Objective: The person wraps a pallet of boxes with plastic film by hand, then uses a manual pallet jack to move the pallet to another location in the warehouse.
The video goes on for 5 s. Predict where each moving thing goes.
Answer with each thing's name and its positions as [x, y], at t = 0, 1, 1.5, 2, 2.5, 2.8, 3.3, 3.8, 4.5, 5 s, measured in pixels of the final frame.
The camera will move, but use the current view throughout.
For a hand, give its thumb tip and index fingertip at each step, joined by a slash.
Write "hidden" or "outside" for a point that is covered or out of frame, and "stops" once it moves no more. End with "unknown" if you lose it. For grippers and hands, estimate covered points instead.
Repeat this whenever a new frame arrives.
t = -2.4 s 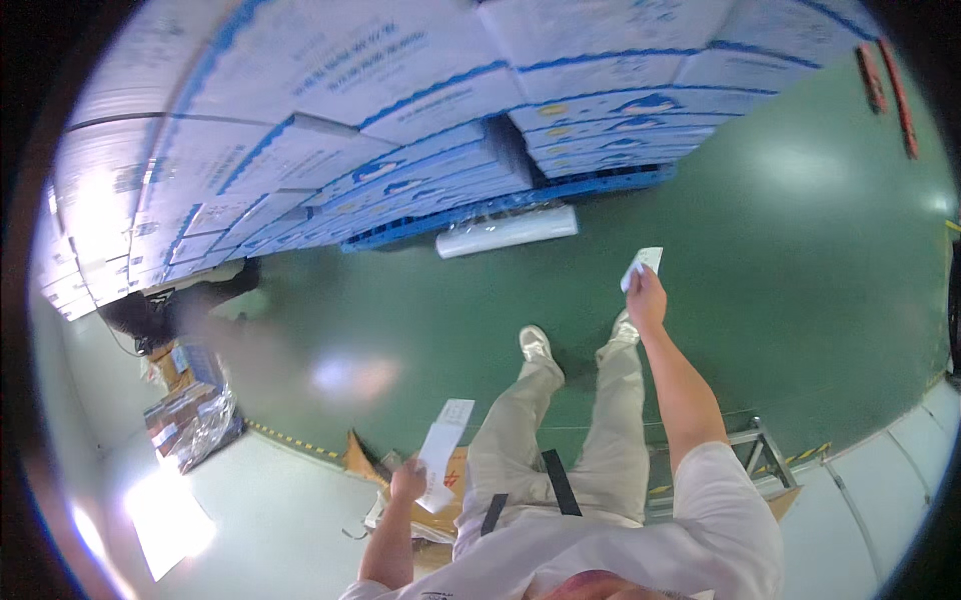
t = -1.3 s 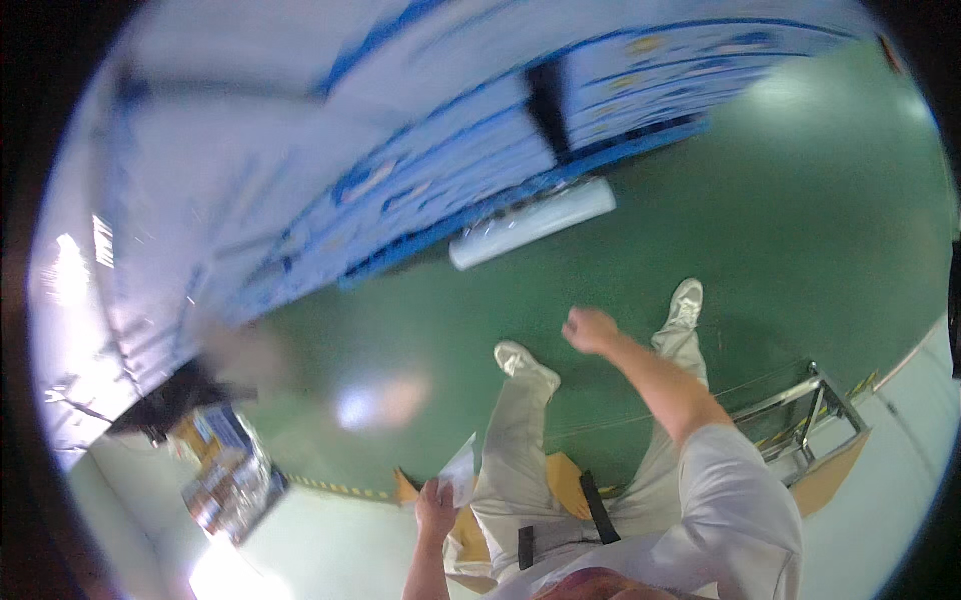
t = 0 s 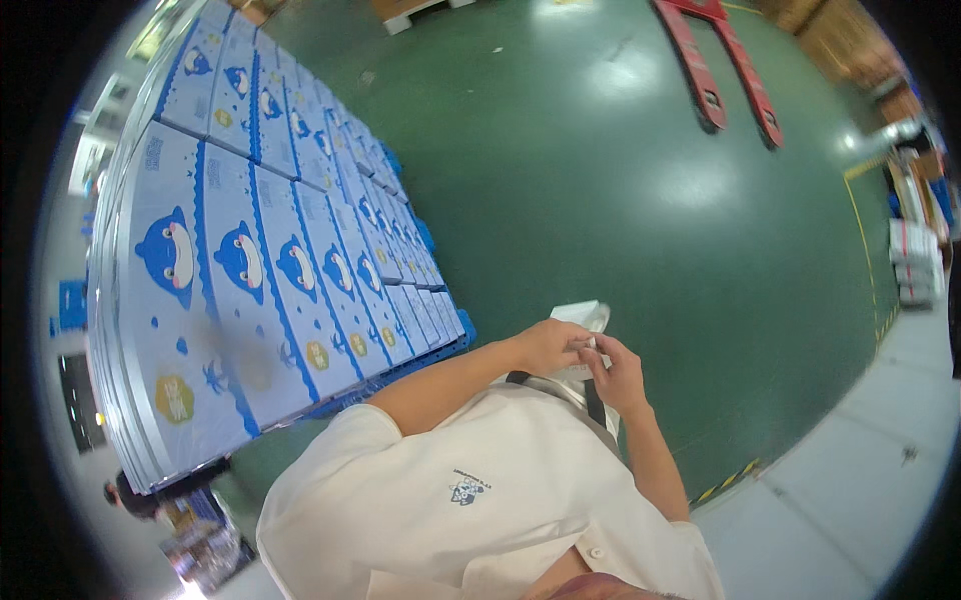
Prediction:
white label backing strip: [580, 321] [510, 122] [551, 121] [545, 299] [611, 345] [583, 321] [529, 109] [458, 20] outside [316, 10]
white printed label: hidden [504, 53] [537, 59] [469, 142] [407, 218] [412, 212] [412, 212] [412, 212] hidden hidden
white printed label: hidden hidden hidden hidden hidden hidden [561, 107] [500, 9] outside outside
left hand: [587, 361]/[591, 346] [533, 121]/[523, 118] [563, 119]/[556, 121] [570, 329]/[562, 340] [636, 361]/[632, 372] [589, 323]/[578, 337] [549, 94]/[544, 104] [455, 10]/[465, 13] outside outside/[312, 13]
right hand: [584, 354]/[591, 335] [529, 107]/[533, 117] [553, 110]/[565, 125] [495, 162]/[489, 160] [437, 259]/[424, 247] [542, 273]/[543, 275] [540, 97]/[541, 105] [480, 8]/[479, 14] outside outside

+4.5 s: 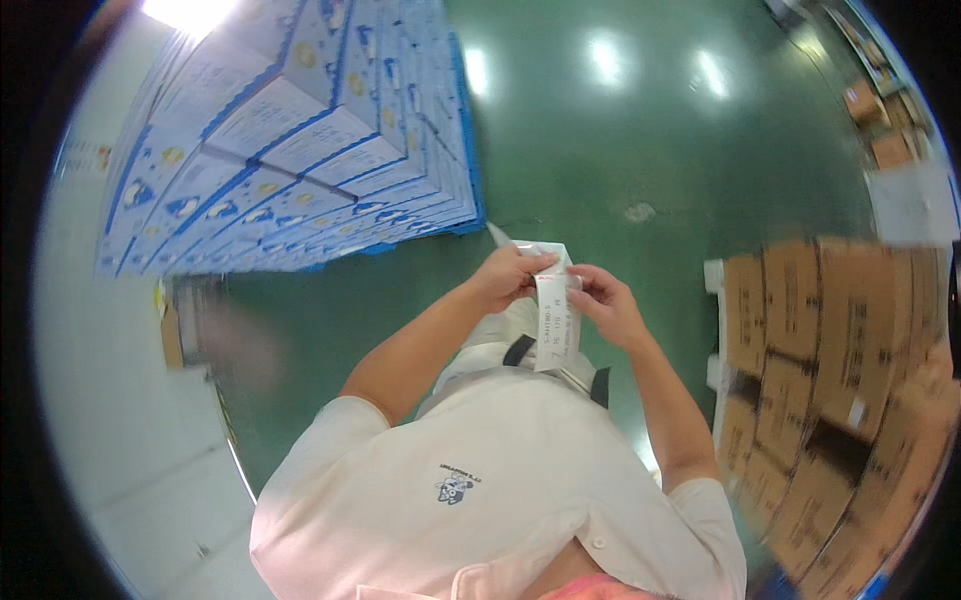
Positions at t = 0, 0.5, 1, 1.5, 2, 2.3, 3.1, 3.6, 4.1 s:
white label backing strip: [538, 258] [610, 176] [658, 106] [649, 84] [574, 55] [562, 38] [514, 86] [638, 173] [601, 159]
white printed label: [556, 322] [646, 237] [723, 168] [684, 116] [556, 43] [529, 45] [534, 22] [498, 86] [460, 98]
left hand: [555, 259]/[560, 268] [628, 184]/[608, 166] [602, 75]/[596, 74] [640, 94]/[639, 76] [559, 43]/[556, 49] [540, 26]/[532, 28] [509, 102]/[507, 111] [624, 176]/[631, 188] [591, 159]/[598, 169]
right hand: [572, 301]/[571, 273] [652, 215]/[648, 210] [719, 150]/[711, 147] [663, 93]/[652, 92] [571, 40]/[560, 31] [541, 19]/[536, 19] [533, 7]/[532, 7] [492, 75]/[492, 73] [471, 93]/[472, 90]

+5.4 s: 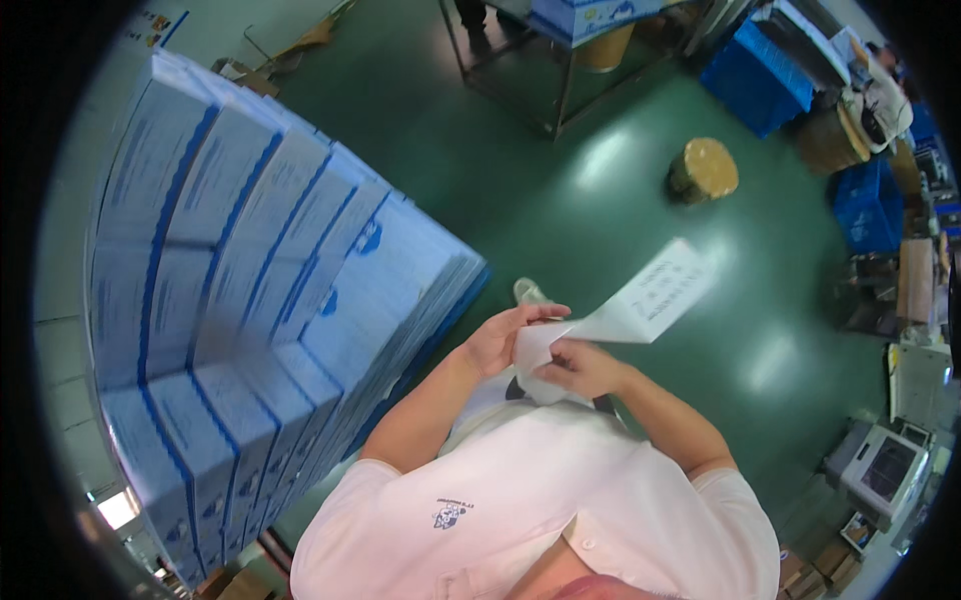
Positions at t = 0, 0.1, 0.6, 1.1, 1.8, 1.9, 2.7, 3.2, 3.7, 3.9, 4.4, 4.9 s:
white label backing strip: [578, 330] [567, 283] [477, 107] [466, 86] [519, 246] [525, 244] [453, 175] [317, 84] [237, 65] [232, 75] [214, 76] hidden
white printed label: [662, 288] [614, 213] [454, 46] [434, 33] [419, 114] [408, 131] [373, 166] hidden hidden hidden hidden hidden
left hand: [529, 306]/[563, 316] [554, 265]/[577, 264] [489, 110]/[489, 106] [468, 90]/[469, 90] [529, 244]/[525, 245] [536, 243]/[527, 244] [466, 170]/[460, 171] [322, 79]/[320, 87] [231, 73]/[228, 76] [233, 77]/[230, 81] [212, 137]/[217, 141] [222, 139]/[228, 140]
right hand: [544, 376]/[537, 364] [551, 339]/[542, 329] [515, 144]/[512, 138] [471, 71]/[464, 75] [444, 130]/[445, 128] [429, 151]/[427, 148] [501, 161]/[508, 164] [320, 80]/[329, 91] [242, 55]/[239, 71] [234, 77]/[237, 83] [209, 78]/[213, 80] [190, 155]/[191, 153]

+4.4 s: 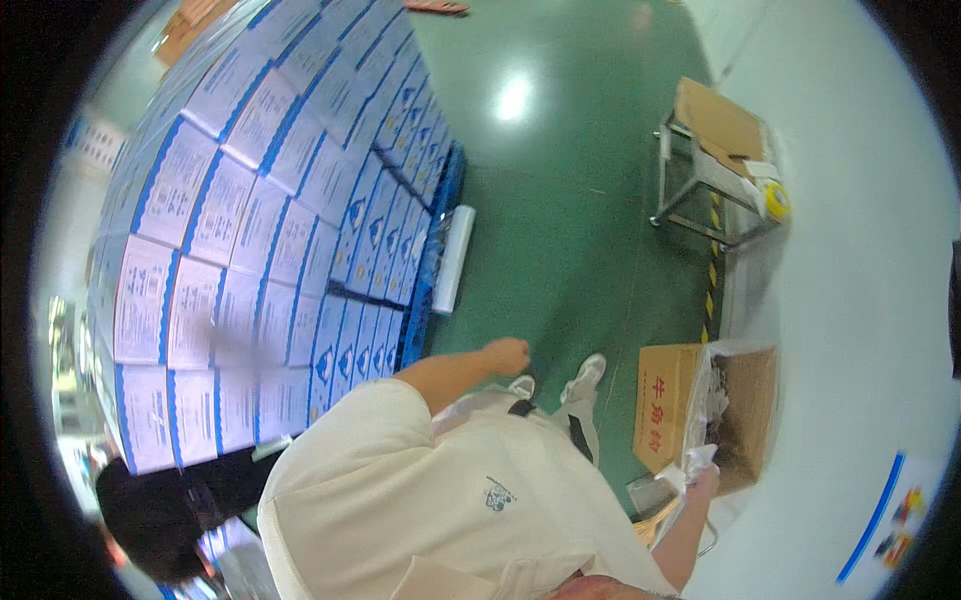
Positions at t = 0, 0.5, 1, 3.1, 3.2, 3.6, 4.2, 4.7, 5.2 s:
roll of clear stretch film: [453, 259] [453, 259] [453, 259] [472, 99] [468, 99] [433, 58] [341, 49] [294, 72] [293, 110]
left hand: [521, 363]/[519, 358] [498, 365]/[494, 368] [478, 336]/[479, 343] [477, 69]/[476, 77] [476, 68]/[476, 75] [433, 17]/[430, 24] [327, 13]/[325, 25] [282, 39]/[285, 47] [277, 77]/[284, 77]
right hand: [708, 456]/[702, 452] [674, 300]/[676, 303] [545, 232]/[551, 233] [457, 96]/[464, 99] [452, 96]/[459, 98] [413, 67]/[420, 71] [333, 63]/[340, 66] [272, 112]/[280, 111] [283, 160]/[290, 155]

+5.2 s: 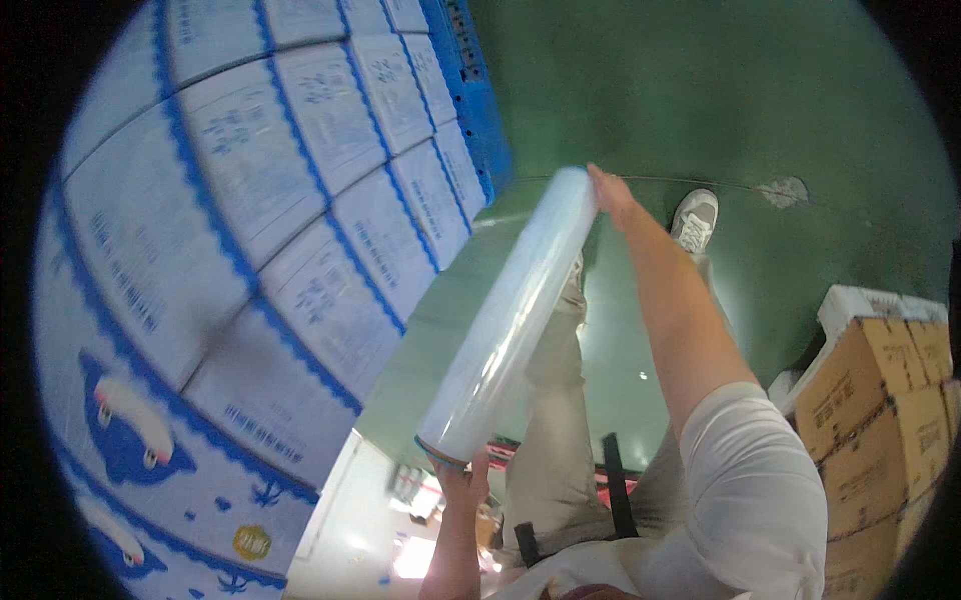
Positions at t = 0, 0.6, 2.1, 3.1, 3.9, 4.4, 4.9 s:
roll of clear stretch film: [510, 315] [635, 171] hidden hidden hidden [141, 52] [109, 180]
left hand: [481, 453]/[469, 439] outside/[520, 575] unknown
right hand: [590, 162]/[583, 178] outside/[690, 15] unknown

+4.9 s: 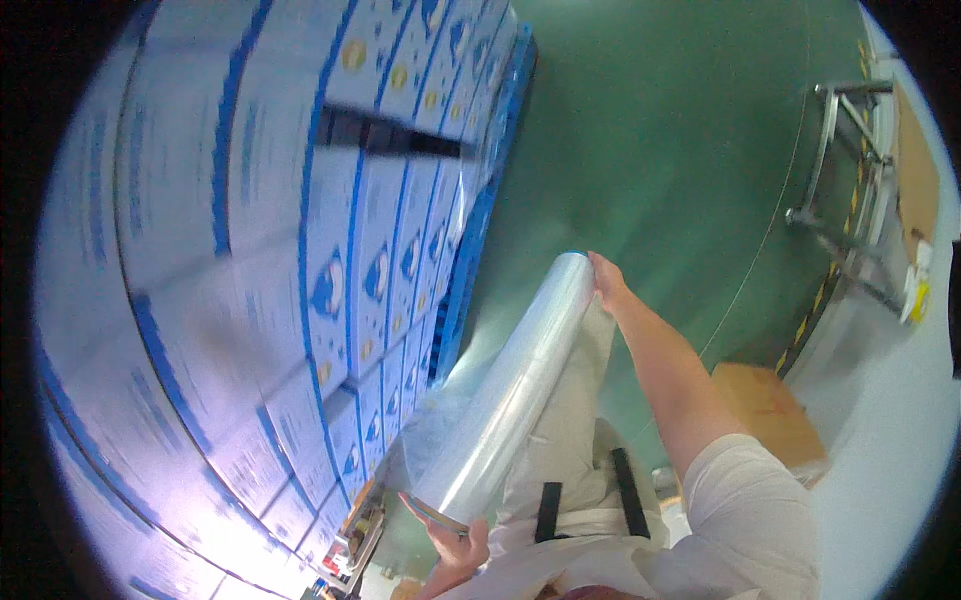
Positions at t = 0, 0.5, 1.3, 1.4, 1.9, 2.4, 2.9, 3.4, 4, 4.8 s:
roll of clear stretch film: [508, 393] [582, 44] hidden hidden hidden [141, 59] [108, 172] [122, 294] [159, 391] [241, 478]
left hand: [483, 520]/[434, 487] outside/[507, 13] unknown
right hand: [590, 251]/[581, 258] [628, 17]/[621, 35] outside outside outside [180, 70]/[191, 65] [153, 177]/[164, 165] [168, 297]/[176, 285] [217, 391]/[217, 380] [327, 456]/[319, 445]

